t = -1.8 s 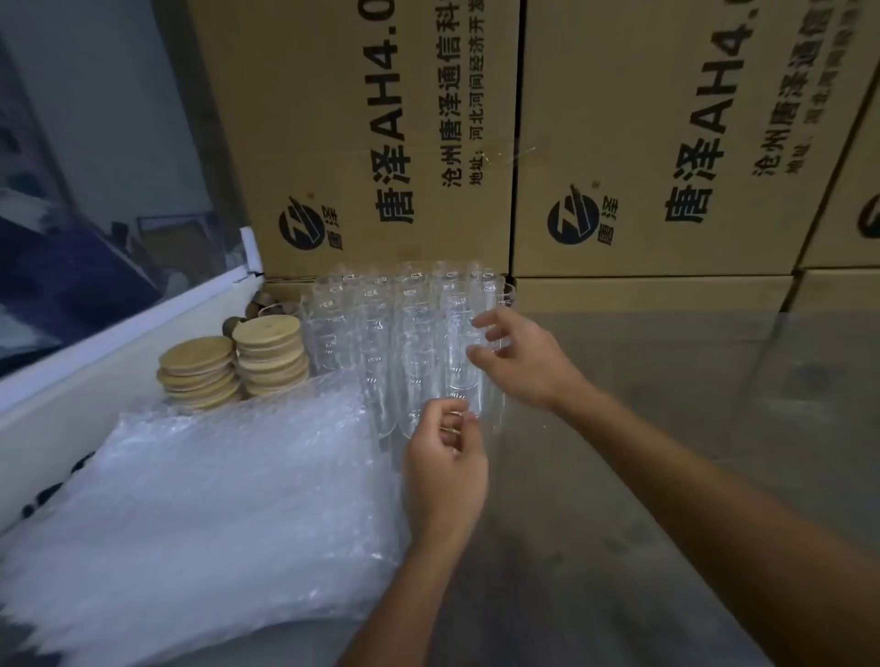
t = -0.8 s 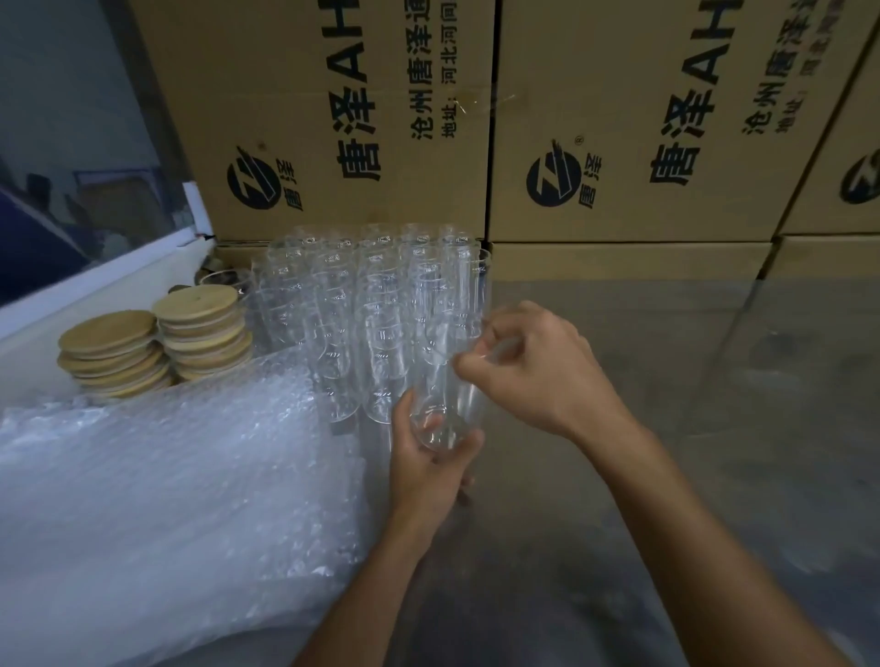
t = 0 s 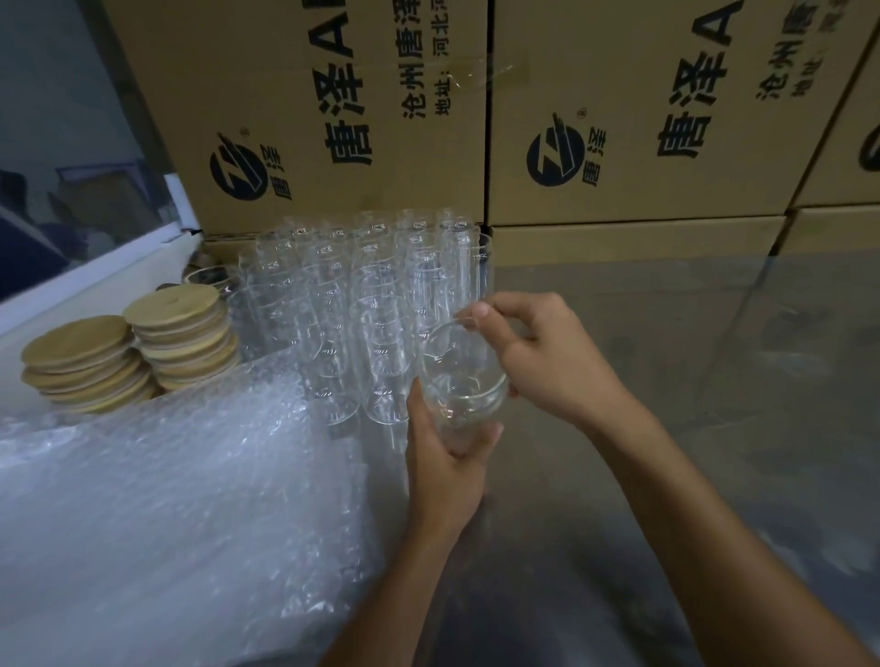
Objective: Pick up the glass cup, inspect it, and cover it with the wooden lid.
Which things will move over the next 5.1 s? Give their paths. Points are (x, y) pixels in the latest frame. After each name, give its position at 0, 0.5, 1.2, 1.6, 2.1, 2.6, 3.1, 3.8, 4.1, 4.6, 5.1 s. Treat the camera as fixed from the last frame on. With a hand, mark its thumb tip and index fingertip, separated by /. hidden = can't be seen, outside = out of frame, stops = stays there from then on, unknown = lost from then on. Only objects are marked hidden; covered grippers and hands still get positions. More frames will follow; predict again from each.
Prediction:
clear glass cup: (462, 380) (471, 370) (487, 368) (499, 373) (461, 379) (425, 369) (449, 393) (434, 382) (446, 386) (454, 391) (510, 391)
left hand: (497, 420)/(428, 379) (505, 410)/(422, 369) (522, 434)/(477, 385) (532, 451)/(461, 367) (493, 409)/(410, 347) (460, 395)/(384, 339) (498, 414)/(404, 338) (473, 402)/(381, 341) (490, 411)/(402, 343) (496, 417)/(412, 347) (525, 425)/(464, 352)
right hand: (474, 305)/(455, 323) (443, 337)/(468, 285) (488, 292)/(497, 277) (542, 280)/(513, 322) (474, 366)/(453, 375) (470, 299)/(434, 330) (438, 318)/(470, 342) (440, 330)/(435, 308) (473, 305)/(464, 341) (457, 304)/(435, 337) (499, 326)/(470, 352)

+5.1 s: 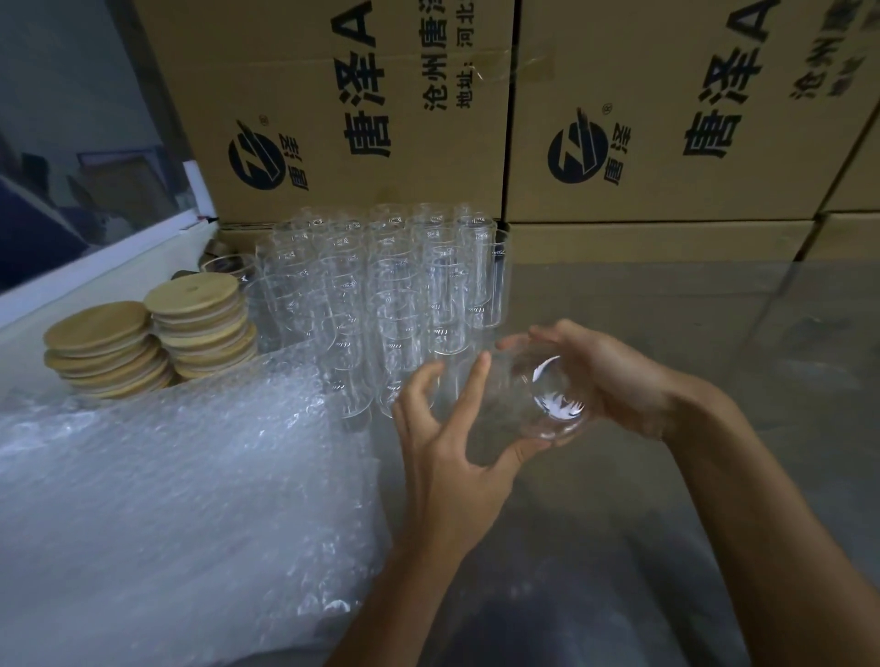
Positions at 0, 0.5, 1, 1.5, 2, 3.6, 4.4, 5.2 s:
clear glass cup: (531, 392) (522, 356) (524, 337) (525, 324) (525, 331) (448, 396) (435, 408) (440, 405)
round wooden lid: (193, 294) (193, 294) (193, 294) (193, 294) (193, 294) (193, 294) (193, 294) (212, 269)
left hand: (544, 427)/(484, 350) (555, 441)/(470, 334) (537, 434)/(482, 365) (492, 374)/(493, 368) (495, 381)/(519, 384) (484, 439)/(418, 379) (476, 427)/(393, 381) unknown
right hand: (521, 326)/(489, 351) (481, 382)/(519, 264) (531, 274)/(530, 252) (555, 262)/(548, 256) (528, 276)/(515, 260) (433, 387)/(448, 326) (232, 300)/(251, 263) (180, 295)/(211, 263)

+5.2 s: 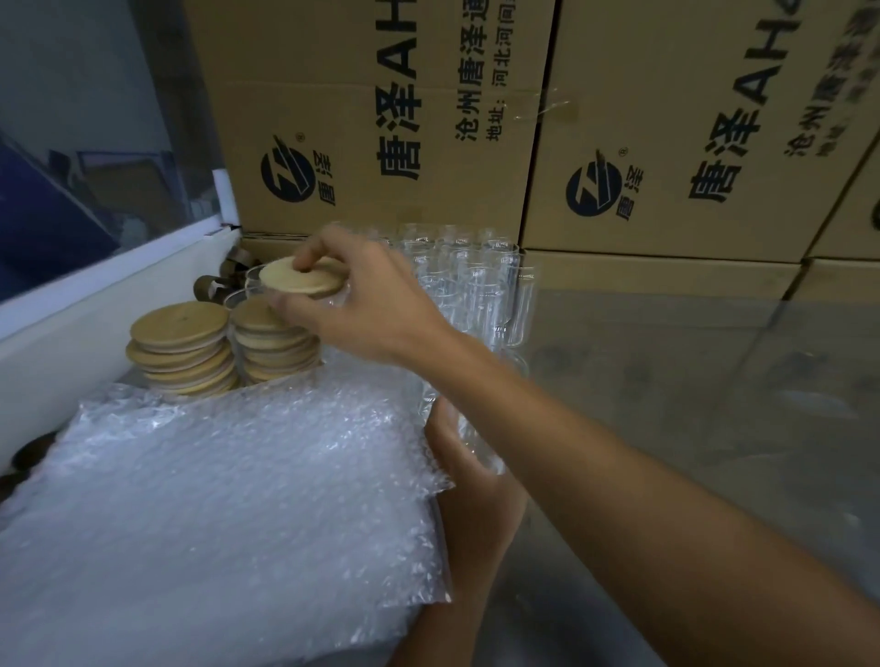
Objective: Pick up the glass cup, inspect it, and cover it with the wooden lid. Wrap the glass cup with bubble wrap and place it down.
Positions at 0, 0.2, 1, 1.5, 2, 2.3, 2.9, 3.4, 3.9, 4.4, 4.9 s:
clear glass cup: (486, 417) (487, 417) (494, 419) (494, 418) (506, 422) (536, 417) (537, 428) (551, 414) (616, 411) (608, 415) (599, 402)
round wooden lid: (303, 276) (432, 270) (495, 362) (497, 362) (507, 366) (529, 367) (544, 368) (569, 344) (633, 341) (631, 358) (651, 375)
bubble wrap bag: (282, 448) (282, 448) (282, 448) (282, 448) (282, 448) (282, 448) (322, 455) (368, 399) (470, 414) (535, 467) (523, 467)
right hand: (275, 299)/(301, 270) (410, 295)/(427, 269) (480, 384)/(481, 349) (476, 383)/(479, 353) (481, 386)/(490, 353) (509, 394)/(511, 354) (512, 405)/(546, 338) (523, 413)/(559, 378) (643, 360)/(580, 389) (638, 363)/(579, 397) (620, 372)/(563, 400)

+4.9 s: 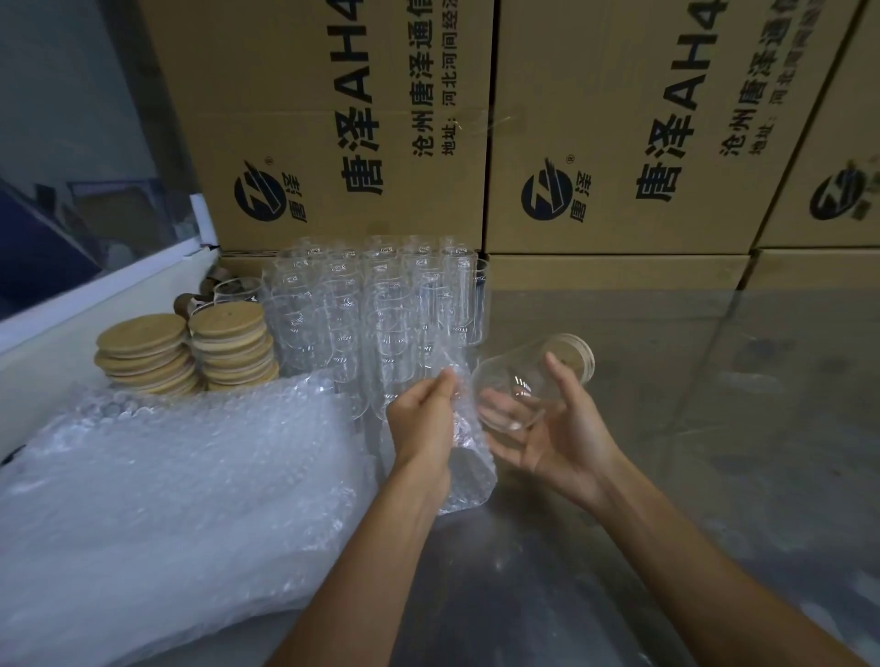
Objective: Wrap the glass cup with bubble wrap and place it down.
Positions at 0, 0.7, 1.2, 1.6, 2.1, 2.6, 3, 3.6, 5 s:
clear glass cup: (527, 386) (522, 376) (524, 373) (534, 364) (518, 370) (513, 367) (510, 373) (494, 403) (480, 417)
round wooden lid: (569, 359) (553, 343) (572, 352) (587, 325) (559, 318) (555, 316) (547, 322) (516, 345) (482, 355)
bubble wrap bag: (458, 447) (460, 448) (472, 448) (469, 453) (467, 459) (464, 453) (470, 441) (473, 448) (480, 417)
left hand: (452, 371)/(462, 387) (482, 407)/(466, 410) (489, 400)/(455, 423) (452, 379)/(453, 387) (447, 390)/(453, 393) (444, 395)/(447, 388) (446, 405)/(448, 407) (445, 400)/(455, 397) (424, 332)/(437, 327)
right hand: (537, 357)/(500, 387) (558, 343)/(481, 369) (552, 344)/(488, 373) (520, 367)/(503, 375) (493, 386)/(511, 354) (476, 376)/(514, 357) (465, 400)/(508, 352) (467, 436)/(496, 376) (530, 338)/(525, 327)

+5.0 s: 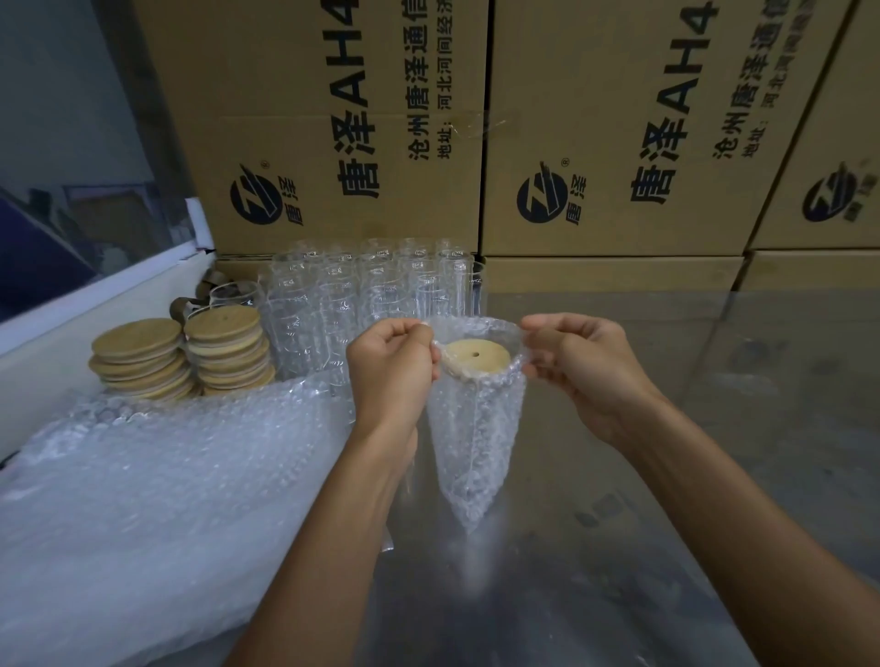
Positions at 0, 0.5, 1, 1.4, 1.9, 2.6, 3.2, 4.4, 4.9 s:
clear glass cup: (476, 419) (483, 427) (481, 424) (481, 425) (478, 424) (489, 434) (499, 441) hidden hidden
round wooden lid: (477, 358) (484, 369) (482, 365) (479, 366) (483, 368) (489, 376) (503, 382) hidden hidden
bubble wrap bag: (476, 419) (484, 425) (482, 417) (482, 417) (479, 413) (496, 428) (502, 428) hidden hidden
left hand: (420, 335)/(432, 330) (456, 321)/(460, 299) (461, 379)/(464, 370) (476, 380)/(465, 345) (410, 332)/(416, 332) (519, 401)/(454, 339) (464, 342)/(470, 351) unknown
right hand: (525, 341)/(520, 329) (522, 335)/(530, 350) (539, 332)/(531, 334) (515, 381)/(503, 354) (549, 388)/(548, 407) (518, 355)/(501, 379) (484, 519)/(501, 425) unknown

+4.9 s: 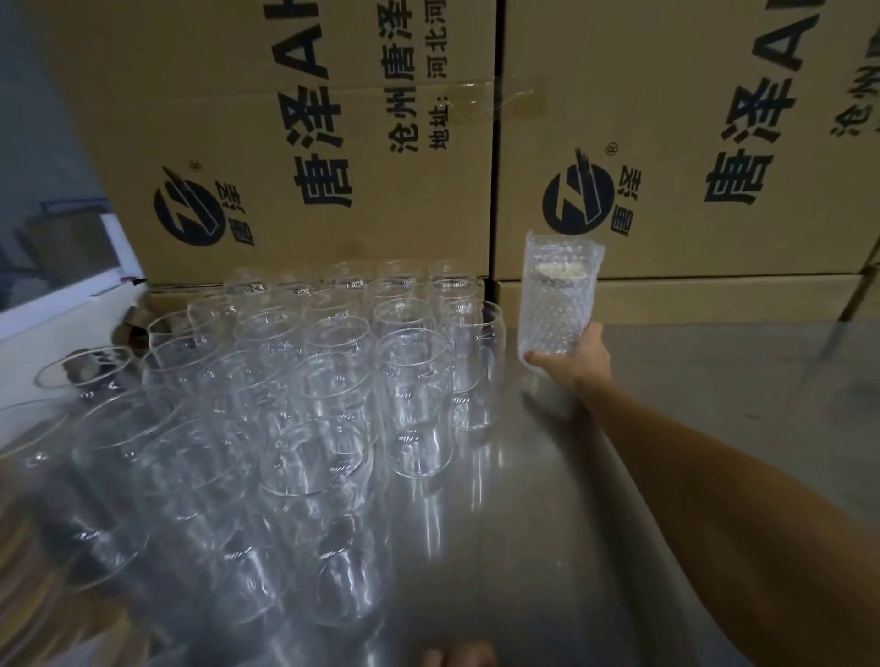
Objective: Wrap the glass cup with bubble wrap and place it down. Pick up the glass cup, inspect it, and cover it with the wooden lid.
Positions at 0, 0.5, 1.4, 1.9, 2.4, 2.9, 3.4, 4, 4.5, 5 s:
clear glass cup: (474, 366) (474, 366) (534, 379) (456, 631) (399, 598) (468, 663) outside outside outside outside

